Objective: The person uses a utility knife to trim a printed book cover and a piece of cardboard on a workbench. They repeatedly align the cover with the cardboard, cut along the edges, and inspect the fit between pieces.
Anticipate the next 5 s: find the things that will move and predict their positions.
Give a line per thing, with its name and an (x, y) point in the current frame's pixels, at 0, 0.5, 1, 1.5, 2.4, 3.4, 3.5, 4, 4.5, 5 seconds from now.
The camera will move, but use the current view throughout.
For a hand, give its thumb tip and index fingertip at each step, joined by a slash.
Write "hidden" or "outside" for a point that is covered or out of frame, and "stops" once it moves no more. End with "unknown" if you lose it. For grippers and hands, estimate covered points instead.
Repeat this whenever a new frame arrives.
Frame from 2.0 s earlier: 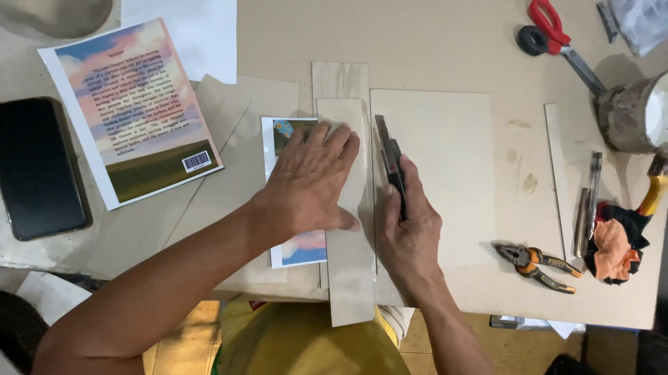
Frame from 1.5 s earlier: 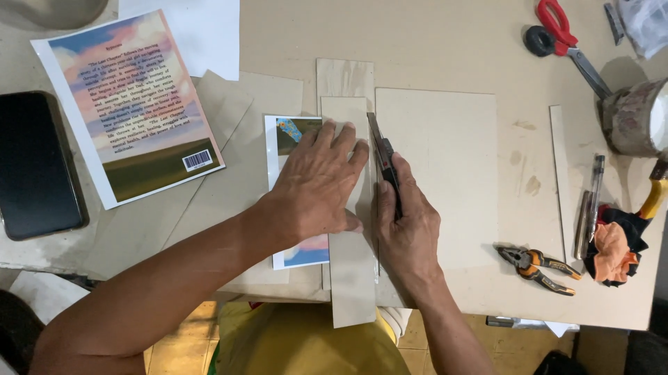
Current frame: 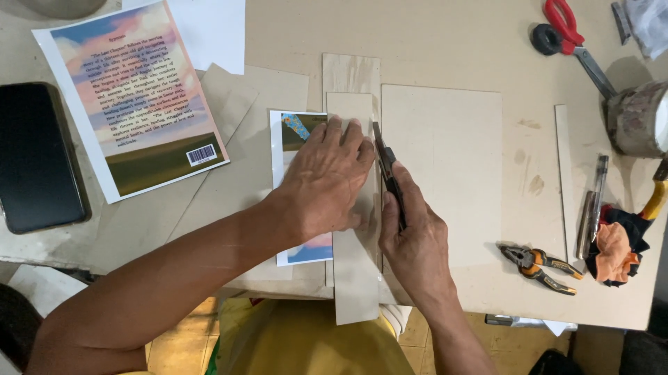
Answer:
utility knife: (388, 172) (389, 179) (385, 181) (386, 189) (387, 202) (387, 227) (387, 227) (388, 227) (387, 238) (387, 245)
left hand: (356, 222)/(368, 146) (359, 223)/(368, 147) (363, 225)/(368, 147) (365, 224)/(365, 143) (361, 221)/(364, 142) (356, 220)/(364, 143) (357, 219)/(363, 142) (360, 225)/(363, 143) (359, 231)/(364, 142) (363, 241)/(363, 140)
right hand: (391, 196)/(395, 166) (390, 202)/(395, 172) (385, 209)/(391, 179) (386, 220)/(395, 188) (386, 234)/(396, 201) (386, 258)/(398, 226) (386, 259)/(397, 227) (387, 259)/(396, 228) (387, 273)/(397, 241) (388, 280)/(398, 247)

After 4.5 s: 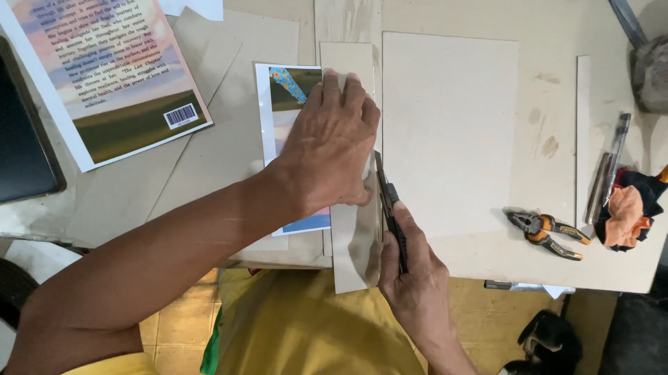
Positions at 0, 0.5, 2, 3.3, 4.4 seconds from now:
utility knife: (389, 205) (390, 212) (429, 228) (396, 124) (406, 145)
left hand: (360, 198)/(364, 101) (364, 208)/(363, 98) (357, 211)/(360, 102) (362, 214)/(362, 93) (362, 215)/(363, 92)
right hand: (390, 241)/(400, 208) (390, 248)/(401, 214) (425, 259)/(442, 229) (396, 158)/(410, 120) (422, 167)/(430, 135)

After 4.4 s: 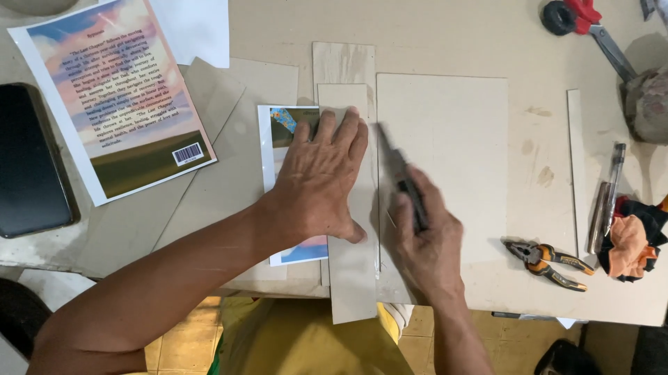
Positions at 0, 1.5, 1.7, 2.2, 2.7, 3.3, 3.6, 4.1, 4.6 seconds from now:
utility knife: (401, 175) (508, 230) (506, 234) (506, 234) hidden hidden hidden hidden hidden
wide cardboard strip: (349, 204) (348, 203) (348, 203) (474, 208) (493, 189) stops
printed front book cover: (310, 184) (312, 180) (309, 180) (323, 193) (324, 190) (337, 214) (334, 246) (338, 260) (339, 272)
left hand: (360, 242)/(360, 125) (299, 179)/(276, 103) (304, 179)/(276, 105) (297, 150)/(288, 85) (297, 137)/(298, 91) (299, 166)/(305, 105) (290, 201)/(295, 133) (322, 279)/(328, 243) (325, 288)/(329, 259)
right hand: (417, 197)/(424, 166) (496, 253)/(523, 239) (364, 321)/(401, 276) (448, 298)/(496, 278) (461, 277)/(511, 260) (386, 258)/(413, 213) (396, 236)/(389, 221) (408, 243)/(398, 235) (404, 249)/(395, 245)

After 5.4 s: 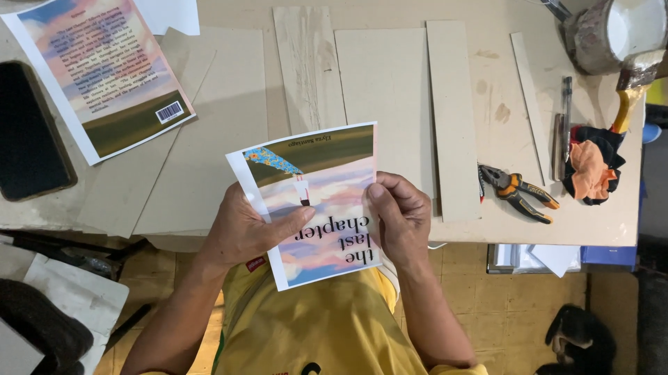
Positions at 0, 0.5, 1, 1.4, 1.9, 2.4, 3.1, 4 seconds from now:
printed front book cover: (313, 205) (313, 209) (317, 208) (313, 188) (311, 183) stops
left hand: (305, 219)/(304, 191) (304, 226)/(303, 201) (304, 218)/(303, 190) (320, 180)/(327, 108) (341, 227)/(327, 222) (337, 225)/(325, 224) stops
right hand: (374, 188)/(363, 186) (374, 194)/(368, 204) (392, 193)/(383, 186) (412, 198)/(408, 191) (372, 211)/(372, 200) (350, 225)/(347, 223) (350, 218)/(345, 220) (345, 223)/(346, 220)

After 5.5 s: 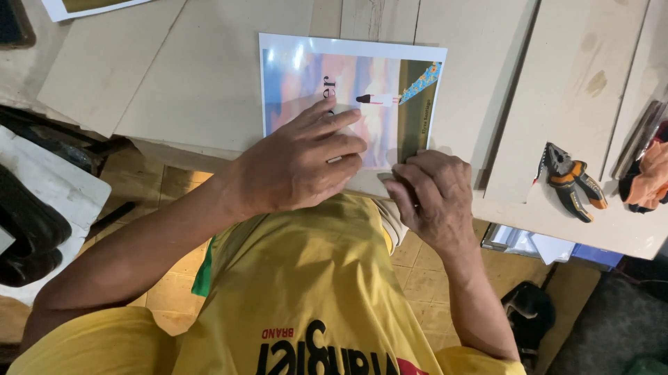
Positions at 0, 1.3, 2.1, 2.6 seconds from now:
left hand: (355, 168)/(349, 165) (355, 158)/(359, 166) (361, 160)/(361, 167) (351, 172)/(382, 154)
right hand: (385, 179)/(398, 170) (394, 174)/(398, 165) stops

